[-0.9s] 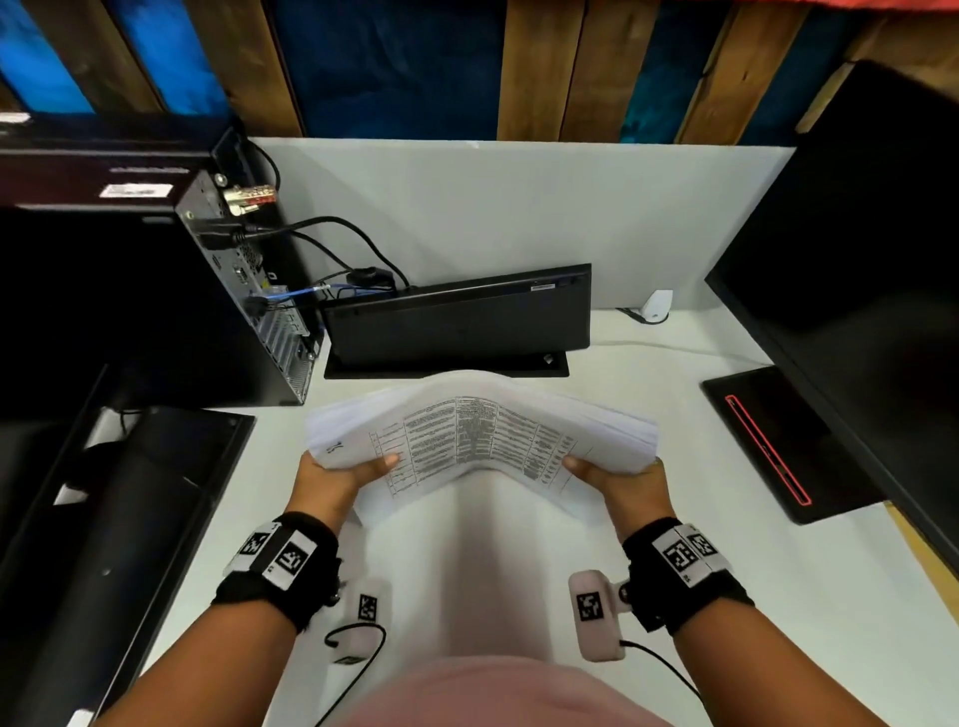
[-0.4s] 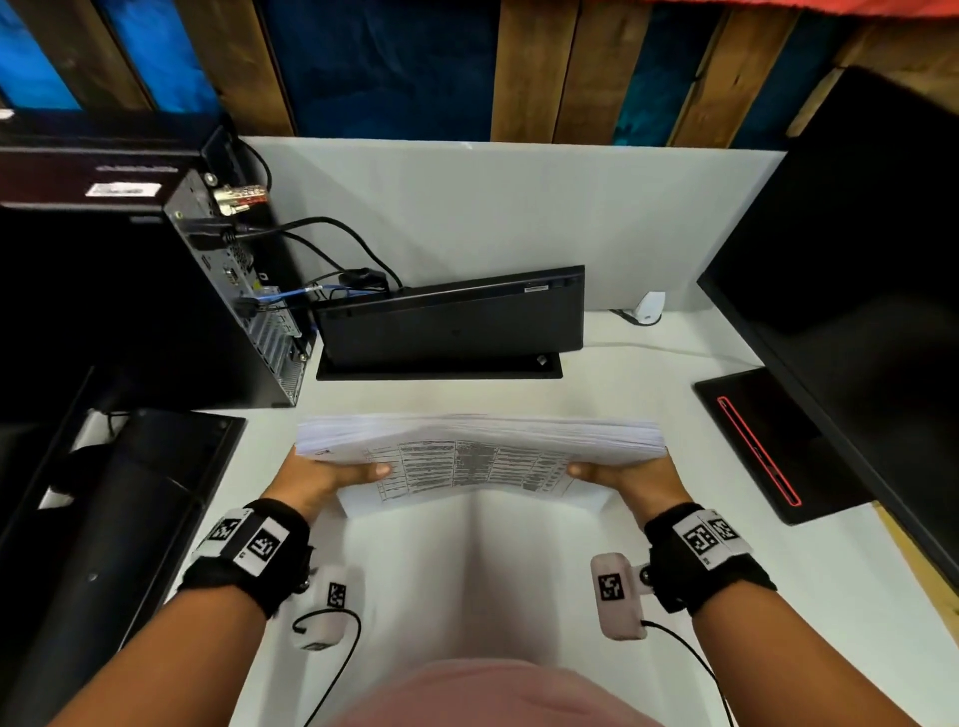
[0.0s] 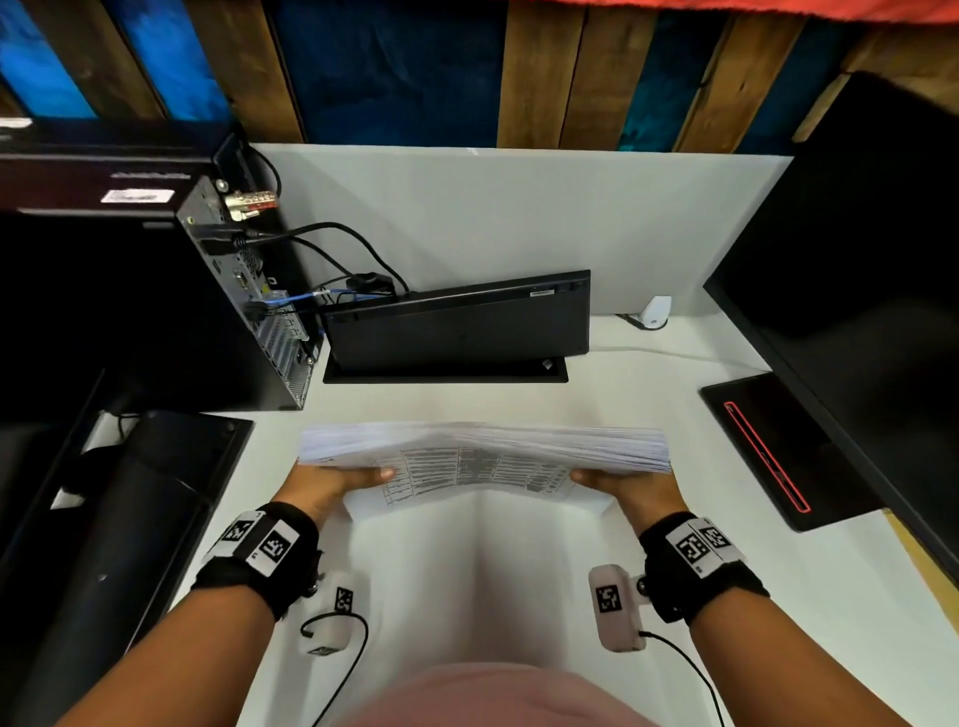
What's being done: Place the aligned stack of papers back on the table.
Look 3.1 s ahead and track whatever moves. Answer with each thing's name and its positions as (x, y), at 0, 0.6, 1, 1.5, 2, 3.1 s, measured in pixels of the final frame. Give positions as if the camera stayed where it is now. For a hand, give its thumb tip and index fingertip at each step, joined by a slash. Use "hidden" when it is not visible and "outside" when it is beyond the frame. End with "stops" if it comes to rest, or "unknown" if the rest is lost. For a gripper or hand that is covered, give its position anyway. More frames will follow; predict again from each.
stack of printed papers: (482, 460) (473, 457) (472, 459) (456, 420) (523, 412) (631, 476)
left hand: (396, 478)/(385, 440) (391, 476)/(383, 438) (395, 477)/(381, 441) (372, 423)/(357, 390) (443, 421)/(440, 384) (572, 473)/(559, 468)
right hand: (569, 477)/(586, 446) (557, 464)/(581, 383) (529, 466)/(548, 369) (509, 403)/(523, 389) (574, 440)/(586, 413) (718, 465)/(714, 452)

